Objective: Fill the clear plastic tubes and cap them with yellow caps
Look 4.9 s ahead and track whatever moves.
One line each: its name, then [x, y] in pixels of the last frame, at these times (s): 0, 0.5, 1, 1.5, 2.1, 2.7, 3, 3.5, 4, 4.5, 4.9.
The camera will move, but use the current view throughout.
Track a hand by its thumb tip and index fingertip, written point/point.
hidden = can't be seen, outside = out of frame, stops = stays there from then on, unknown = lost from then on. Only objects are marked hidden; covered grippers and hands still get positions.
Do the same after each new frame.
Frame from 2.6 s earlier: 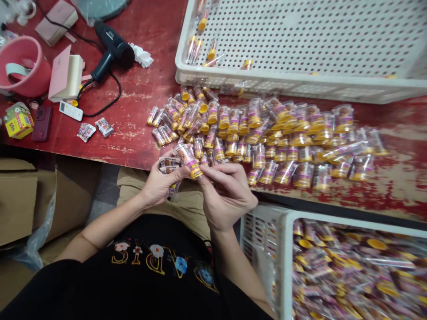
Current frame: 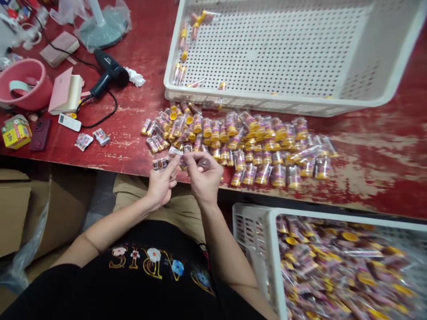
bunch of printed label sleeves: [161, 164] [153, 159] [158, 160] [153, 158] [153, 159] [167, 162] [167, 165] [159, 156] [140, 141] [140, 143] [143, 148]
clear tube with yellow cap: [204, 164] [192, 163] [205, 167] [193, 170] [194, 171] [192, 158] [188, 162] [182, 146] hidden hidden hidden
clear tube with yellow cap: [194, 84] [194, 84] [194, 84] [194, 84] [194, 84] [194, 84] [194, 84] [194, 84] [190, 84] [180, 139] [197, 147]
left hand: [183, 153]/[171, 166] [173, 145]/[165, 162] [180, 151]/[172, 158] [174, 148]/[167, 155] [171, 146]/[170, 156] [191, 162]/[184, 164] [194, 161]/[185, 166] [173, 145]/[174, 155] [153, 133]/[152, 137] [156, 132]/[151, 136] [161, 138]/[156, 144]
right hand: [186, 154]/[186, 158] [192, 169]/[194, 153] [185, 160]/[186, 166] [179, 168]/[187, 158] [192, 177]/[195, 167] [196, 179]/[204, 157] [198, 174]/[201, 166] [195, 153]/[192, 147] [185, 78]/[189, 79] [157, 138]/[160, 138] [192, 151]/[188, 144]

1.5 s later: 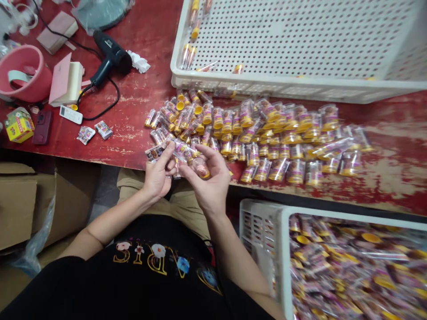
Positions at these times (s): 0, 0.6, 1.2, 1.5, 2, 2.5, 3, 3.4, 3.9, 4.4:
bunch of printed label sleeves: [155, 154] [156, 155] [171, 158] [171, 162] [163, 152] [142, 135] [142, 137] [145, 143] [159, 149] [163, 152]
clear tube with yellow cap: [199, 167] [200, 169] [199, 155] [195, 158] [188, 140] hidden hidden hidden hidden hidden
clear tube with yellow cap: [206, 68] [206, 68] [206, 68] [206, 68] [206, 68] [198, 68] [186, 132] [204, 141] [218, 167] [234, 173]
left hand: [178, 143]/[171, 151] [175, 140]/[174, 151] [198, 159]/[190, 160] [201, 158]/[191, 163] [177, 139]/[179, 150] [156, 126]/[155, 130] [159, 125]/[154, 129] [164, 131]/[159, 138] [182, 142]/[176, 143] [186, 145]/[181, 147]
right hand: [184, 165]/[193, 153] [197, 175]/[202, 164] [202, 177]/[213, 154] [204, 172]/[208, 164] [201, 148]/[198, 142] [192, 62]/[198, 62] [161, 131]/[164, 131] [199, 146]/[194, 138] [207, 172]/[230, 160] [226, 178]/[242, 169]

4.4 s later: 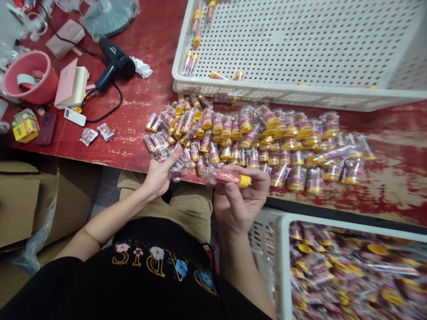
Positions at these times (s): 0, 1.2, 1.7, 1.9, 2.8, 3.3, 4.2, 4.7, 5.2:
bunch of printed label sleeves: [162, 156] [160, 159] [169, 165] [167, 163] [162, 160] [137, 143] [132, 132] [144, 157] [152, 161]
clear tube with yellow cap: [231, 178] [214, 187] [203, 173] [200, 175] [178, 157] hidden hidden hidden hidden
clear tube with yellow cap: [218, 76] [218, 76] [218, 76] [218, 76] [218, 76] [194, 108] [154, 163] [178, 159] [201, 161]
left hand: [184, 149]/[180, 150] [177, 145]/[174, 154] [187, 156]/[187, 161] [193, 161]/[187, 157] [189, 163]/[178, 144] [147, 135]/[144, 132] [141, 125]/[143, 127] [154, 144]/[154, 138] [157, 143]/[162, 152]
right hand: [223, 183]/[238, 173] [249, 164]/[225, 175] [241, 178]/[233, 184] [228, 193]/[216, 173] [193, 171]/[193, 159] [203, 80]/[200, 87] [154, 165]/[153, 165] [165, 153]/[166, 154] [187, 149]/[186, 154]

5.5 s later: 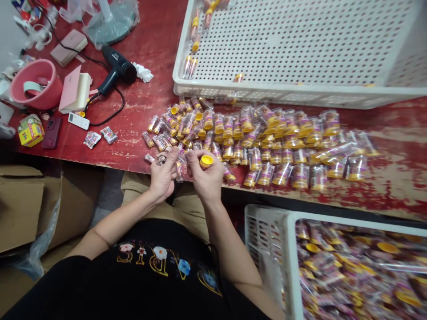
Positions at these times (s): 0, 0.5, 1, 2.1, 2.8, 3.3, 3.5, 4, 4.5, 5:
bunch of printed label sleeves: [162, 160] [166, 162] [166, 159] [166, 163] [152, 156] [143, 143] [142, 143] [152, 151] [161, 159] [158, 157]
clear tube with yellow cap: [206, 162] [213, 162] [197, 170] [181, 153] [190, 124] hidden hidden hidden hidden hidden
clear tube with yellow cap: [193, 67] [193, 67] [193, 67] [193, 67] [193, 67] [188, 65] [200, 65] [192, 145] [212, 165] [190, 171]
left hand: [182, 147]/[167, 162] [186, 149]/[176, 163] [186, 151]/[178, 157] [188, 157]/[176, 141] [160, 142]/[159, 139] [157, 134]/[155, 135] [156, 131]/[152, 134] [169, 135]/[163, 141] [178, 143]/[180, 148] [180, 145]/[177, 151]
right hand: [190, 153]/[190, 159] [211, 168]/[220, 152] [202, 183]/[202, 166] [190, 163]/[189, 158] [185, 123]/[182, 120] [176, 54]/[183, 58] [186, 84]/[186, 83] [175, 136]/[179, 147] [211, 167]/[216, 154] [197, 187]/[197, 176]

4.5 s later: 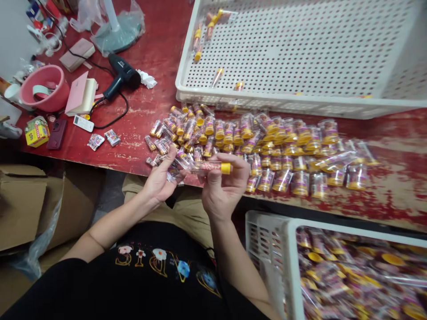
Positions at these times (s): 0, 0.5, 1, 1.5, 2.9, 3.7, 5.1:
bunch of printed label sleeves: [162, 162] [160, 159] [164, 160] [158, 157] [173, 168] [146, 150] [158, 157]
clear tube with yellow cap: [212, 168] [190, 173] [193, 176] [209, 174] [192, 160] hidden hidden
clear tube with yellow cap: [218, 77] [218, 77] [218, 77] [218, 77] [218, 77] hidden [223, 159]
left hand: [179, 146]/[181, 151] [181, 148]/[178, 154] [186, 149]/[182, 153] [176, 144]/[175, 144] [197, 169]/[186, 142] [161, 141]/[158, 143] [184, 146]/[170, 155]
right hand: [211, 170]/[216, 158] [197, 189]/[197, 179] [198, 186]/[198, 176] [212, 181]/[215, 171] [200, 170]/[204, 164] [235, 63]/[233, 72] [225, 157]/[224, 138]

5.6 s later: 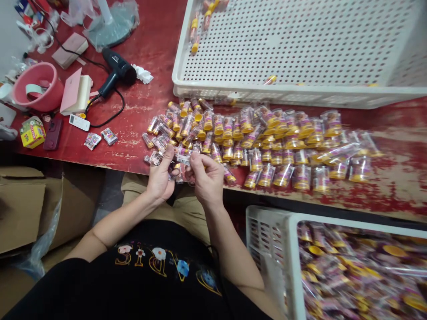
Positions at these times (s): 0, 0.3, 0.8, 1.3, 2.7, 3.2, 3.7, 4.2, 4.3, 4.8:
bunch of printed label sleeves: [157, 159] [154, 159] [165, 159] [171, 165] [152, 141] [153, 158] [156, 162] stops
clear tube with yellow cap: [199, 165] [217, 163] [193, 165] [193, 162] hidden hidden hidden hidden hidden hidden
clear tube with yellow cap: [270, 81] [270, 81] [270, 81] [270, 81] [233, 73] [187, 145] [181, 166] [187, 166] [188, 166] [191, 169]
left hand: [178, 142]/[174, 152] [170, 142]/[170, 152] [192, 156]/[182, 156] [199, 166]/[186, 159] [167, 129]/[168, 131] [170, 147]/[169, 151] [175, 152]/[164, 162] [173, 149]/[168, 156] stops
right hand: [195, 154]/[189, 165] [217, 164]/[219, 147] [203, 182]/[207, 161] [200, 173]/[204, 167] [222, 81]/[215, 97] [184, 146]/[187, 151] [185, 164]/[184, 167] [195, 172]/[199, 167] [197, 172]/[201, 167] [200, 182]/[198, 164]

